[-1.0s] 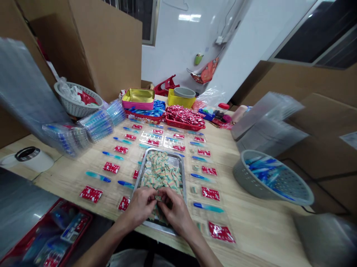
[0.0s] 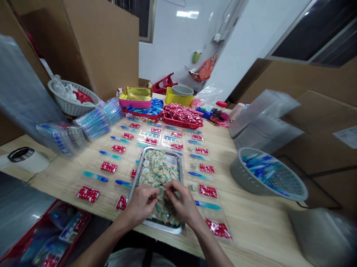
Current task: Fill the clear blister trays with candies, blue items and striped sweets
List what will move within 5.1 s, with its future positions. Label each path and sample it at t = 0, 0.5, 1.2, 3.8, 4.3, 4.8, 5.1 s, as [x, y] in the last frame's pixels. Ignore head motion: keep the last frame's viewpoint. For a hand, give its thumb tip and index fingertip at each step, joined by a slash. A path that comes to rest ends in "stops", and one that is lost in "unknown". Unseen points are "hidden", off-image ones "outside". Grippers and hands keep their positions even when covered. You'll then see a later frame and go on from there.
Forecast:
stack of striped sweets: [159, 194] [152, 197] [165, 188] [192, 132] stops
left hand: [155, 198]/[159, 200] [149, 199]/[154, 200] [159, 191]/[165, 192] unknown
right hand: [168, 191]/[166, 192] [168, 197]/[163, 204] [170, 187]/[165, 189] [189, 134]/[190, 133] [188, 133]/[190, 132] [187, 132]/[189, 132] [186, 136]/[184, 138]

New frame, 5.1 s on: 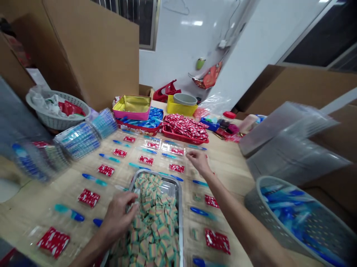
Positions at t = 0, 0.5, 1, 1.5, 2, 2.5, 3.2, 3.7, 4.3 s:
stack of striped sweets: hidden hidden [152, 212] [144, 262] [143, 261] [139, 252] [137, 260] [134, 259] [131, 264]
left hand: [138, 203]/[140, 199] [144, 201]/[150, 194] [148, 217]/[155, 212] [139, 261]/[147, 256] [138, 264]/[147, 257] [137, 251]/[145, 248] [130, 261]/[141, 256] [126, 266]/[137, 255] [128, 264]/[134, 265]
right hand: [187, 156]/[185, 158] [157, 199]/[153, 195] [156, 214]/[153, 213] [152, 263]/[149, 266] [150, 265]/outside [160, 220]/[156, 221] [146, 251]/[139, 259] [142, 254]/[134, 261] [142, 264]/[131, 264]

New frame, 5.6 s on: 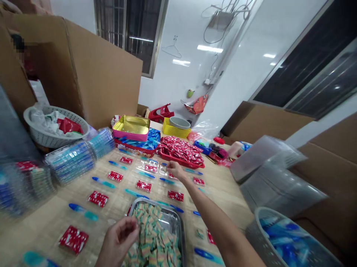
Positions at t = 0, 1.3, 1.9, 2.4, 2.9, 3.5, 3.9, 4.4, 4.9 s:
stack of striped sweets: [168, 168] [164, 169] [162, 173] stops
left hand: [140, 228]/[138, 225] [129, 235]/[128, 235] [142, 252]/[144, 250] [134, 264]/[140, 262] outside outside outside outside outside
right hand: [163, 166]/[166, 168] [164, 172]/[162, 171] [156, 222]/[157, 225] [153, 249]/[149, 249] outside outside outside outside outside

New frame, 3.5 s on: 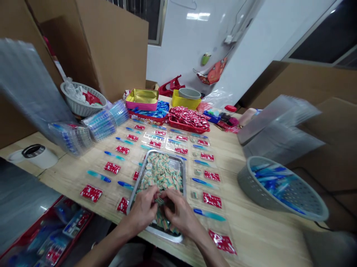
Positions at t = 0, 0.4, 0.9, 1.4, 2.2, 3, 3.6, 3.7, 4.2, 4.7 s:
stack of striped sweets: [159, 198] [157, 202] [156, 195] [166, 192] [166, 196] [171, 146] stops
left hand: [153, 205]/[160, 200] [152, 205]/[158, 205] [154, 198]/[158, 199] [160, 201]/[167, 202] [160, 202]/[170, 192] [150, 179]/[153, 175] [150, 178]/[151, 176] [148, 178]/[150, 176] [147, 182]/[152, 183] [145, 185]/[146, 186]
right hand: [168, 208]/[160, 202] [164, 204]/[161, 202] [163, 178]/[161, 180] [172, 195]/[170, 197] [171, 201]/[164, 200] [172, 146]/[170, 146] [172, 145]/[170, 147] [171, 146]/[169, 147] [166, 169]/[164, 170] [160, 186]/[157, 188]

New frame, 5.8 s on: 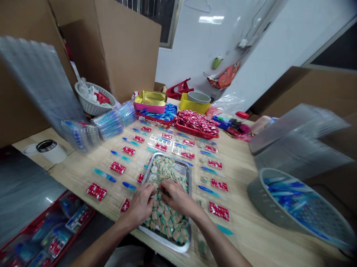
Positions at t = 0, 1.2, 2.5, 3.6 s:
stack of striped sweets: [156, 191] [164, 198] [169, 206] [171, 204]
left hand: [151, 198]/[155, 197] [157, 202]/[159, 201] [161, 209]/[166, 209] [163, 208]/[172, 206]
right hand: [164, 194]/[161, 194] [176, 200]/[174, 200] [174, 208]/[171, 209] [175, 208]/[171, 205]

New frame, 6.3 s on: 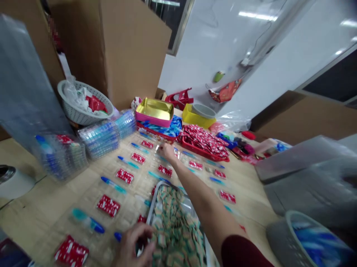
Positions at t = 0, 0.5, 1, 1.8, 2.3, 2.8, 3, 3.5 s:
left hand: [153, 245]/[154, 239] [157, 257]/[160, 259] outside outside outside outside outside outside
right hand: [161, 150]/[160, 150] [174, 194]/[173, 196] outside outside outside outside outside outside

